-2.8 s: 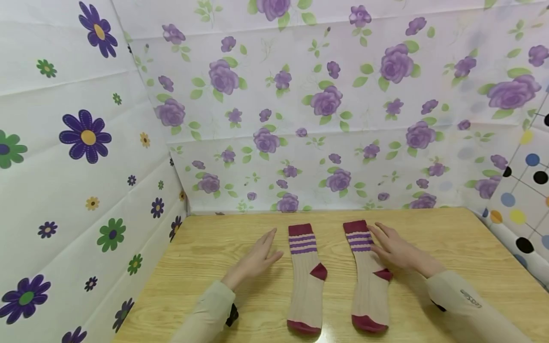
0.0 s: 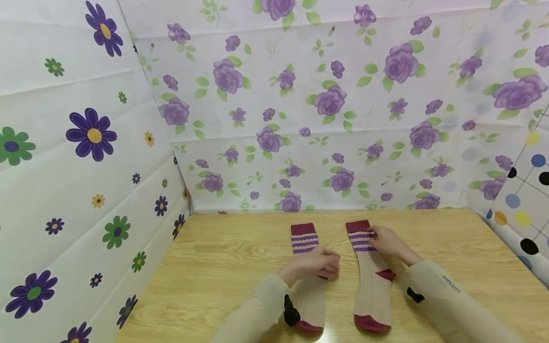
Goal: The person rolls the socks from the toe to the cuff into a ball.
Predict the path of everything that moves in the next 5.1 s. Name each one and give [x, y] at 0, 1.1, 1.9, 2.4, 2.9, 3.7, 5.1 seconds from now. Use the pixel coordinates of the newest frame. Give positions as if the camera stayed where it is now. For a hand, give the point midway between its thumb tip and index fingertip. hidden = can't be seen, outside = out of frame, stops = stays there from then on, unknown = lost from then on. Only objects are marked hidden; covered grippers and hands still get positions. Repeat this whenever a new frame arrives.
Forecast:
beige sock with purple stripes and maroon cuff: [372, 275] [372, 276] [369, 277] [364, 274] [360, 271] [352, 268] [331, 268]
left hand: [335, 256] [362, 269] [363, 288] [357, 293] [350, 289] [342, 290] [322, 299]
right hand: [362, 234] [363, 246] [353, 238] [352, 233] [349, 229] [343, 225] [323, 223]

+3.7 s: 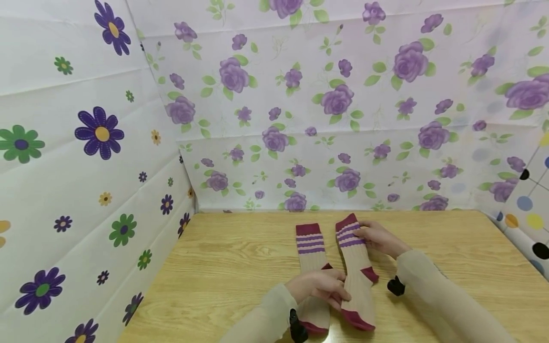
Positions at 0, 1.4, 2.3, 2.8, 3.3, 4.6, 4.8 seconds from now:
beige sock with purple stripes and maroon cuff: [358, 270] [337, 269] [319, 268] [315, 269] [314, 270] stops
left hand: [348, 292] [327, 300] [307, 304] [298, 307] [296, 308] [293, 299] [295, 294]
right hand: [348, 226] [328, 224] [311, 223] [307, 226] [309, 231] [309, 247] [309, 253]

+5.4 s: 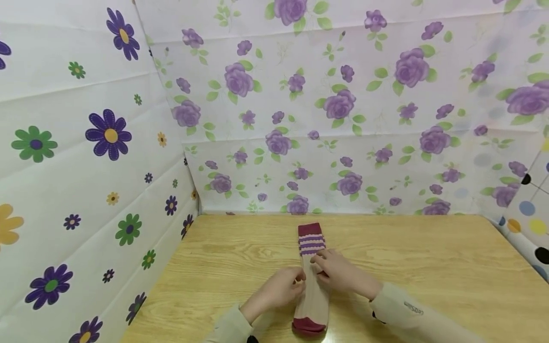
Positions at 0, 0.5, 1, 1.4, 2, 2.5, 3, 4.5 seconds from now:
left hand: [301, 281] [301, 282] [300, 288] [300, 293] [307, 312] [303, 324] [303, 319] [305, 320]
right hand: [310, 265] [311, 268] [310, 277] [310, 288] [307, 306] [308, 321] [307, 322] [311, 317]

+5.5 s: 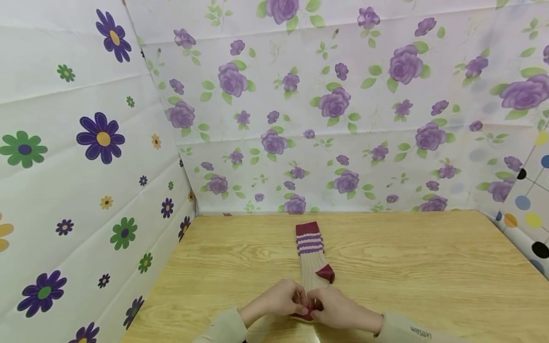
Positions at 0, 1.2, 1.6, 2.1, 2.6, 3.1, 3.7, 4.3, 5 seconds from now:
beige sock with purple stripes and maroon cuff: [314, 271] [313, 268] [314, 267] [313, 266] [312, 264] [312, 263] stops
left hand: [301, 306] [302, 311] [304, 310] [305, 305] [305, 298] [302, 300] [304, 293] [305, 289] [302, 286]
right hand: [306, 309] [307, 306] [308, 308] [309, 305] [310, 299] [312, 297] [310, 292] [315, 294] [319, 287]

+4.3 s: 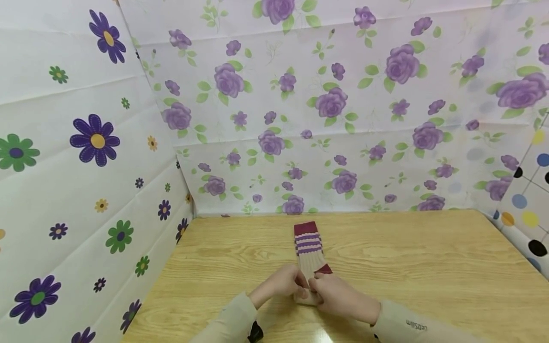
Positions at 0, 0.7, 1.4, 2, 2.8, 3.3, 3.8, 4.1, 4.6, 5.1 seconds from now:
beige sock with purple stripes and maroon cuff: [311, 262] [311, 260] [309, 257] [310, 256] [309, 254] [310, 253] [309, 251] stops
left hand: [304, 290] [300, 287] [302, 289] [299, 282] [307, 277] [306, 274] [308, 280] [309, 275] [306, 274] [303, 271]
right hand: [313, 295] [317, 288] [315, 287] [310, 282] [312, 281] [311, 279] [314, 277] [311, 271] stops

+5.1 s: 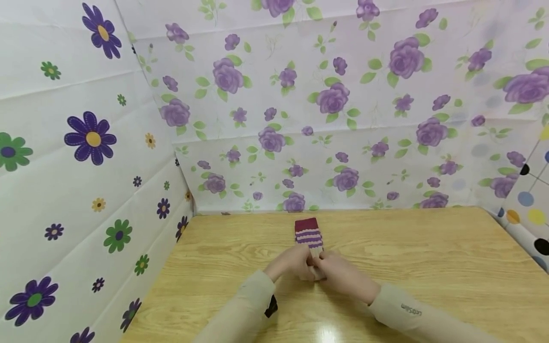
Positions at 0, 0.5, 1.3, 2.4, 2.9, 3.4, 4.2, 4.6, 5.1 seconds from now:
left hand: [304, 270] [304, 268] [310, 270] [302, 260] [309, 257] [311, 258] [311, 275] [317, 274] [317, 274]

